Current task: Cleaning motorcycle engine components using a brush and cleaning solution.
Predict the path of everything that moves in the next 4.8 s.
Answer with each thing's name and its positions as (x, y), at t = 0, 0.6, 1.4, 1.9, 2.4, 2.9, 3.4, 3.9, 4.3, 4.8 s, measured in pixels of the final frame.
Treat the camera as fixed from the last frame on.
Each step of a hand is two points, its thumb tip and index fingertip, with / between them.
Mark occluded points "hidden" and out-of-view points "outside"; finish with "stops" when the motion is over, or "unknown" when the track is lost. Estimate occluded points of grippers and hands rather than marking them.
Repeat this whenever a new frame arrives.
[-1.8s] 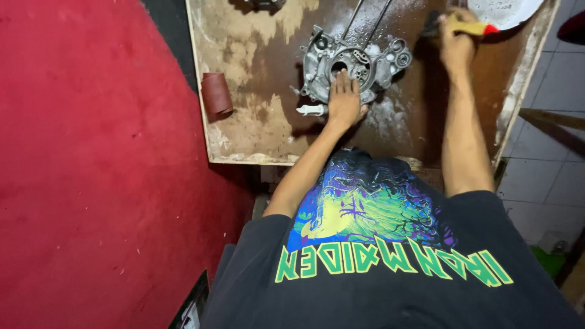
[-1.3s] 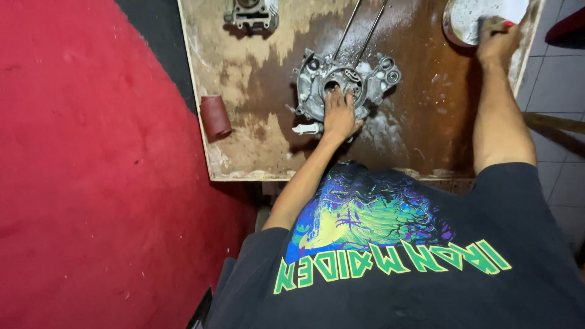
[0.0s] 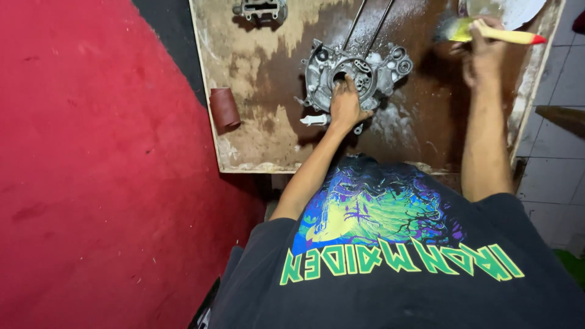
yellow paintbrush with red tip: (487, 33) (376, 52) (362, 49) (356, 69) (344, 65) (358, 65) (345, 56) (365, 32) (367, 39) (370, 34)
silver crankcase half with long studs: (353, 80) (344, 78) (343, 79) (350, 84) (349, 58) (351, 67) (355, 71) stops
left hand: (372, 114)/(344, 75) (372, 111)/(345, 74) (362, 124)/(353, 107) (329, 111)/(312, 105) (325, 92)/(315, 89) (325, 93)/(324, 89) (329, 90)/(306, 71) (338, 114)/(305, 81) stops
right hand: (473, 27)/(478, 16) (374, 56)/(373, 52) (363, 65)/(369, 62) (348, 75)/(345, 69) (345, 73)/(350, 71) (346, 73)/(342, 67) (334, 55)/(333, 49) (353, 26)/(350, 24) (355, 30)/(354, 30) (360, 26)/(360, 25)

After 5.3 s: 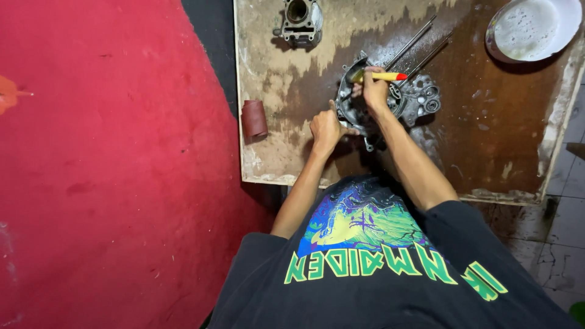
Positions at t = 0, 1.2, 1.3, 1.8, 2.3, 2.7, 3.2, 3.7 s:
yellow paintbrush with red tip: (377, 76) (377, 108) (393, 105) (448, 126) (452, 88) (449, 80) (453, 78) (465, 122)
silver crankcase half with long studs: (381, 99) (373, 91) (373, 91) (380, 98) (379, 77) (394, 39) (394, 30) (379, 61)
finned metal cylinder block: (299, 20) (295, 14) (292, 16) (311, 13) (311, 13) (311, 13) (311, 13) (308, 8)
left hand: (357, 135)/(327, 100) (314, 31)/(296, 9) (313, 29)/(292, 8) (354, 98)/(346, 87) (351, 75)/(345, 61) (368, 26)/(366, 12) outside (321, 41)/(304, 6)
right hand: (368, 67)/(369, 66) (371, 110)/(370, 101) (380, 103)/(382, 92) (460, 122)/(457, 109) (462, 76)/(451, 65) (464, 72)/(439, 75) (466, 71)/(449, 74) (481, 113)/(466, 101)

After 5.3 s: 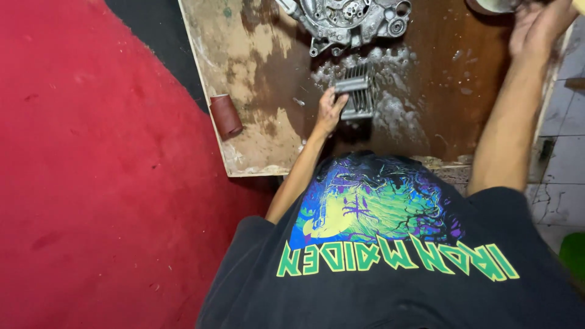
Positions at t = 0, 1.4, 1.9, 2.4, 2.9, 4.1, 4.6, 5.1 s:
yellow paintbrush with red tip: (574, 5) (396, 94) (403, 89) (414, 82) (398, 75) (402, 85) (402, 83) (381, 76)
finned metal cylinder block: (355, 93) (365, 92) (363, 88) (356, 92) (350, 89) (336, 87) (333, 89) (334, 94)
left hand: (347, 96)/(346, 86) (357, 77)/(350, 85) (352, 75)/(347, 83) (354, 82)/(334, 74) (349, 79)/(330, 75) (331, 77)/(326, 81) (330, 80)/(329, 81) (330, 82)/(324, 83)
right hand: outside (380, 88)/(382, 82) (380, 89)/(380, 84) (387, 81)/(387, 77) (378, 71)/(378, 67) (386, 80)/(384, 79) (384, 80)/(381, 80) (370, 68)/(364, 65)

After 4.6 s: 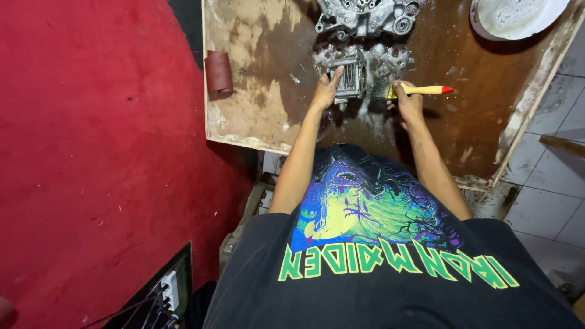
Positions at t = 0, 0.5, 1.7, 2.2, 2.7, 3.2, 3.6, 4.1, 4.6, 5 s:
yellow paintbrush with red tip: (411, 90) (394, 77) (404, 77) (416, 75) (401, 77) (413, 79) (415, 80) (418, 90) (393, 83) (417, 85)
finned metal cylinder block: (347, 77) (346, 82) (348, 86) (362, 91) (363, 89) (367, 90) (369, 93) (365, 92) (365, 92) (371, 83)
left hand: (341, 69)/(337, 71) (341, 72)/(331, 72) (347, 77)/(330, 73) (363, 91)/(343, 81) (364, 90)/(348, 78) (369, 90)/(348, 81) (371, 92)/(347, 82) (367, 86)/(351, 76) (368, 88)/(351, 76) (370, 79)/(351, 82)
right hand: (395, 83)/(392, 82) (387, 66)/(380, 62) (383, 77)/(383, 75) (395, 70)/(396, 69) (389, 71)/(389, 68) (395, 75)/(395, 74) (398, 77)/(401, 76) (395, 88)/(398, 81) (377, 81)/(379, 71) (396, 78)/(401, 71)

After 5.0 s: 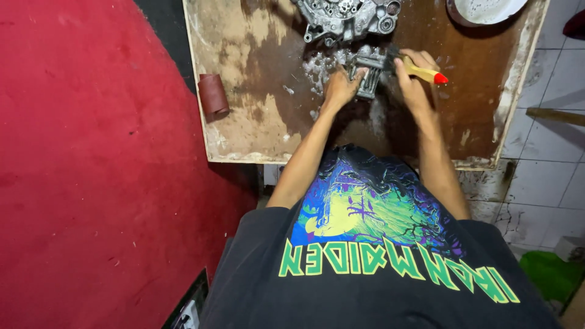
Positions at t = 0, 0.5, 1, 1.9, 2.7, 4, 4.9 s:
yellow paintbrush with red tip: (416, 69) (423, 80) (415, 63) (395, 74) (407, 81) (397, 64) (413, 75)
left hand: (366, 71)/(348, 77) (388, 88)/(372, 80) (371, 82)/(357, 74) (370, 78)/(364, 67) (366, 79)/(345, 69) (366, 71)/(348, 72) (361, 61)/(338, 60)
right hand: (393, 65)/(397, 57) (401, 75)/(401, 72) (388, 62)/(390, 59) (382, 64)/(383, 62) (390, 69)/(393, 72) (387, 60)/(387, 62) (394, 70)/(393, 70)

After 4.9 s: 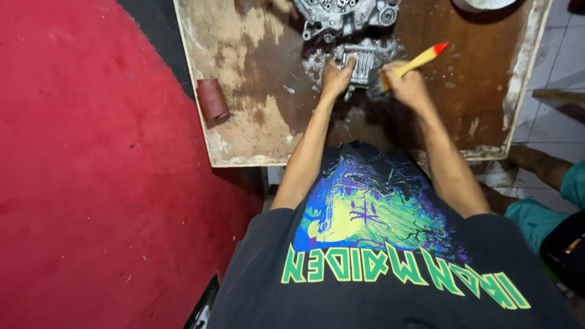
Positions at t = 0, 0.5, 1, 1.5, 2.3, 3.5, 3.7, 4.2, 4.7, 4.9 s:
yellow paintbrush with red tip: (407, 69) (407, 58) (392, 38) (383, 28) (401, 75) (384, 80) (375, 69) (393, 49) (402, 48) (394, 60)
finned metal cylinder block: (361, 68) (360, 63) (358, 61) (354, 62) (356, 62) (349, 95) (352, 102) stops
left hand: (354, 56)/(331, 57) (354, 52)/(330, 58) (355, 51)/(332, 59) (354, 51)/(335, 64) (351, 52)/(333, 67) (363, 115)/(329, 82) (358, 124)/(334, 84) (354, 125)/(339, 88) stops
right hand: (388, 65)/(386, 65) (387, 57)/(386, 59) (374, 44)/(376, 49) (369, 33)/(374, 40) (380, 74)/(380, 75) (360, 93)/(365, 85) (356, 87)/(359, 79) (376, 55)/(377, 57) (380, 58)/(379, 66) (378, 63)/(377, 74)

